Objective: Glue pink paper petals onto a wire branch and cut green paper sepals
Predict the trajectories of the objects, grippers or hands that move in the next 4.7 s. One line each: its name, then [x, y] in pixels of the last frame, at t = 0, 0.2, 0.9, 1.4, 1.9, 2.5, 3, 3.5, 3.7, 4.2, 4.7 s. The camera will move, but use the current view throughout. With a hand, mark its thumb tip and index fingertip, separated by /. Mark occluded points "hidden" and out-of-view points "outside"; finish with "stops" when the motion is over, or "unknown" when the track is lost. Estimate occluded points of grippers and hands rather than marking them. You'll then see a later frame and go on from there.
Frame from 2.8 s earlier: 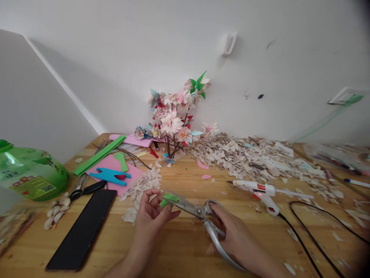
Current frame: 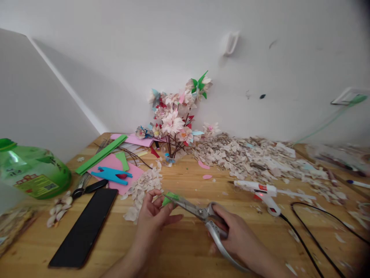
right hand: [210, 244]/[213, 224] [210, 242]/[217, 226] [212, 243]/[207, 216] [208, 249]/[208, 220] [209, 249]/[209, 222] [211, 247]/[214, 227] [208, 248]/[208, 220] [212, 244]/[212, 224] [212, 242]/[215, 225] [212, 244]/[212, 223] [210, 245]/[206, 217]

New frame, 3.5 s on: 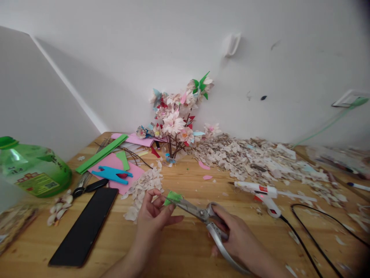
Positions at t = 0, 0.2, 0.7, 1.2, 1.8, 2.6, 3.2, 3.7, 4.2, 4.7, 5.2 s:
right hand: [212, 245]/[213, 225] [212, 243]/[215, 226] [212, 244]/[212, 223] [210, 245]/[207, 218] [212, 246]/[215, 226] [209, 244]/[206, 219] [209, 244]/[210, 223] [209, 245]/[203, 213] [208, 244]/[211, 224] [210, 243]/[209, 221] [210, 249]/[205, 218]

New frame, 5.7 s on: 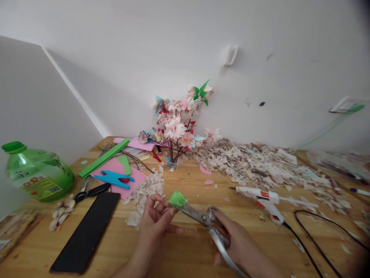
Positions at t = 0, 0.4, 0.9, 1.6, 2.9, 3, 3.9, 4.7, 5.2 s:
right hand: [212, 256]/[207, 224] [212, 257]/[208, 224] [212, 256]/[215, 233] [212, 254]/[207, 223] [214, 251]/[211, 226] [214, 253]/[208, 220] [210, 254]/[213, 231] [212, 250]/[212, 227] [211, 253]/[206, 218]

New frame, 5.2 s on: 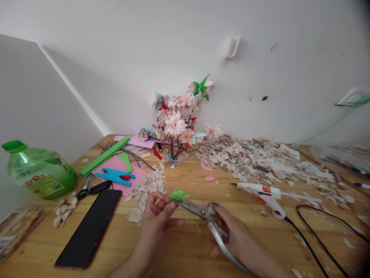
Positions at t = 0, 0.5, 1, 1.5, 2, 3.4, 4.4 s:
large silver scissors: [208, 215] [208, 216] [208, 217] [209, 217] [210, 218] [218, 194] [217, 200]
small green paper piece: [179, 195] [179, 196] [179, 195] [179, 194] [180, 193] [177, 189] [201, 230]
left hand: [177, 202]/[162, 198] [177, 203]/[162, 199] [177, 203]/[164, 199] [176, 202]/[163, 197] [177, 202]/[164, 198] [174, 197]/[160, 194] [183, 217]/[182, 204]
right hand: [212, 248]/[207, 213] [212, 249]/[212, 222] [211, 250]/[213, 226] [211, 249]/[214, 226] [212, 248]/[218, 229] [222, 207]/[222, 199] [224, 212]/[226, 207]

